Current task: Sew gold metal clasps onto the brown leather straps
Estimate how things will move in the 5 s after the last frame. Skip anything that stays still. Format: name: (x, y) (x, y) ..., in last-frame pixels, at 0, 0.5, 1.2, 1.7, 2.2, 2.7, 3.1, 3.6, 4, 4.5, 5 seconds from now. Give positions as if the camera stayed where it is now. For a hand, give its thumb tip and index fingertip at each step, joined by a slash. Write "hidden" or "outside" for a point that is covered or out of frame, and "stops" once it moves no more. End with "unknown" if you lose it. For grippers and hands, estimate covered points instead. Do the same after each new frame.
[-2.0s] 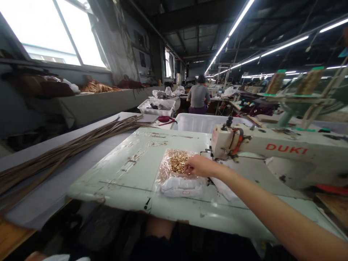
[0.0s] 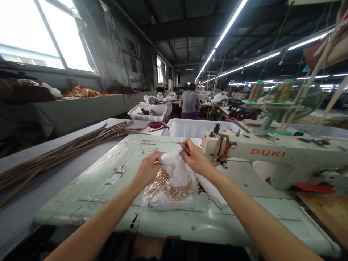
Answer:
white tissue sheet: (175, 166) (179, 163) (177, 159) (175, 159) (174, 158) (173, 164) (178, 166) (177, 160) (177, 158) (173, 158) (170, 158)
thread snips: (185, 149) (192, 151) (190, 148) (184, 155) (189, 151) (188, 156) (193, 158) (191, 160) (190, 158) (193, 156) (188, 157)
left hand: (163, 162)/(171, 158) (170, 152)/(176, 150) (174, 156)/(174, 156) (174, 162)/(170, 160) (166, 165)/(169, 152) (160, 166)/(164, 165) (168, 158)/(171, 152) (168, 152)/(171, 156) (172, 145)/(177, 144) (163, 143)/(170, 144) (172, 168)/(171, 161)
right hand: (182, 152)/(182, 149) (187, 157)/(188, 160) (186, 148)/(185, 151) (175, 168)/(179, 162) (183, 156)/(184, 157) (182, 162)/(182, 162) (183, 168)/(186, 167) (180, 166)/(184, 167) (178, 169)/(180, 162) (184, 163)/(186, 162) (184, 160)/(182, 162)

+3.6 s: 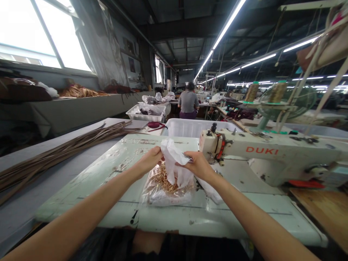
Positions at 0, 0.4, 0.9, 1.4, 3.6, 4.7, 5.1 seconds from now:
white tissue sheet: (176, 159) (176, 157) (172, 158) (169, 158) hidden hidden hidden
clear bag of gold clasps: (167, 186) (167, 186) (167, 186) (167, 186) (167, 186) (168, 176) (170, 176)
thread snips: (189, 159) (188, 157) (191, 155) (186, 156) hidden (183, 184) (180, 178)
left hand: (167, 152)/(169, 156) (170, 145)/(175, 144) (162, 143)/(169, 144) (171, 167)/(169, 161) (114, 238)/(118, 240) (161, 208)/(168, 190) (160, 212)/(164, 186)
right hand: (179, 165)/(183, 166) (177, 168)/(179, 162) (183, 162)/(184, 161) (182, 159)/(180, 161) (167, 210)/(169, 200) (184, 192)/(186, 195) (185, 187)/(187, 189)

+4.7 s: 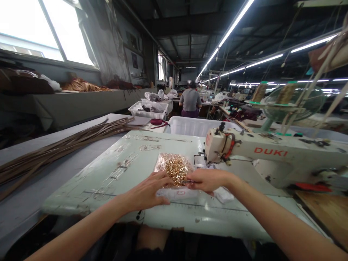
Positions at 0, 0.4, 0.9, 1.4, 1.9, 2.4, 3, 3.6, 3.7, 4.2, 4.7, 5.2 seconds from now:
white tissue sheet: (177, 194) (177, 194) (177, 194) (177, 194) (174, 184) (179, 177) (178, 171) (178, 167) (177, 167) (178, 168) (173, 160) (175, 162)
clear bag of gold clasps: (175, 173) (177, 172) (178, 178) (175, 179) (177, 182) (175, 190) stops
thread snips: (190, 181) (188, 175) (189, 166) (167, 174) (179, 152) (184, 149) (186, 152) (183, 146) (181, 148) hidden hidden hidden
left hand: (169, 203)/(175, 187) (167, 207)/(171, 182) (166, 195)/(168, 179) (163, 186)/(163, 183) (168, 176)/(165, 172) (172, 161)/(163, 170) (171, 170)/(170, 164) (168, 179)/(164, 180) (167, 171)/(163, 172) (164, 158)/(167, 158) (159, 153)/(163, 155) (159, 154)/(163, 152)
right hand: (192, 189)/(193, 192) (192, 184)/(195, 186) (186, 175)/(190, 178) (170, 191)/(171, 186) (174, 161)/(176, 160) (177, 158)/(179, 155) (184, 158)/(184, 162) (175, 155)/(181, 154) (172, 156)/(179, 153) (189, 171)/(191, 169) (190, 159)/(182, 155) (190, 154)/(184, 152)

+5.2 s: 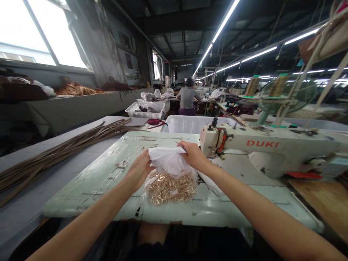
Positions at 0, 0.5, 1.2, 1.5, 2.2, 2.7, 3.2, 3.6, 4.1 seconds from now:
white tissue sheet: (169, 159) (169, 155) (175, 156) (173, 159) (181, 155) (175, 157) (178, 152) (172, 154) (178, 148)
thread snips: hidden hidden (189, 143) (189, 147) (193, 140) (194, 146) (196, 140) hidden hidden
left hand: (153, 152)/(157, 150) (166, 161)/(166, 153) (168, 162)/(169, 153) (162, 155)/(165, 150) (167, 155)/(170, 153) (164, 158)/(166, 152) (170, 159)/(171, 148) (165, 161)/(167, 152) (165, 156)/(167, 148)
right hand: (184, 151)/(178, 149) (185, 151)/(180, 150) (190, 147)/(188, 151) (190, 148)/(187, 151) (190, 144)/(184, 147) (188, 151)/(186, 151) (189, 146)/(185, 146) (177, 161)/(179, 156) (185, 145)/(183, 146)

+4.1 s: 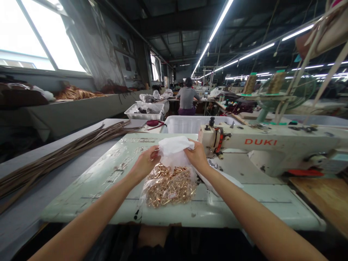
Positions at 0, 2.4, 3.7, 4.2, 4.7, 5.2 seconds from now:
white tissue sheet: hidden (224, 172) (156, 179) (162, 162) (159, 162) (164, 168)
thread snips: hidden (248, 180) (173, 157) (178, 151) (179, 143) (179, 168)
left hand: (162, 157)/(165, 149) (129, 203)/(133, 193) (160, 163)/(159, 165) (158, 149)/(157, 151) (152, 145)/(156, 144) (160, 162)/(163, 160)
right hand: (183, 145)/(180, 147) (233, 179)/(237, 185) (168, 171)/(175, 167) (170, 157)/(177, 156) (178, 148)/(168, 148) (174, 172)/(181, 165)

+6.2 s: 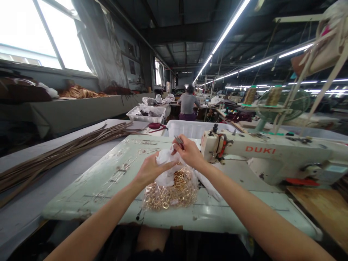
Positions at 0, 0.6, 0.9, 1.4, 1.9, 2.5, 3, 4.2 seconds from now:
white tissue sheet: (166, 164) (167, 161) (166, 158) (164, 159) (169, 160) (166, 154) (173, 154) (152, 147)
thread snips: (179, 142) (186, 155) (187, 141) (189, 156) (188, 145) (193, 151) (194, 148) (167, 133)
left hand: (172, 163)/(169, 159) (166, 155)/(165, 154) (156, 159)/(155, 160) (162, 152)/(160, 151) unknown
right hand: (174, 145)/(173, 145) (182, 158)/(183, 162) (183, 145)/(184, 148) (188, 160)/(190, 160) (184, 149)/(180, 149) (185, 151)/(187, 157) (186, 157)/(187, 143) (161, 137)/(161, 136)

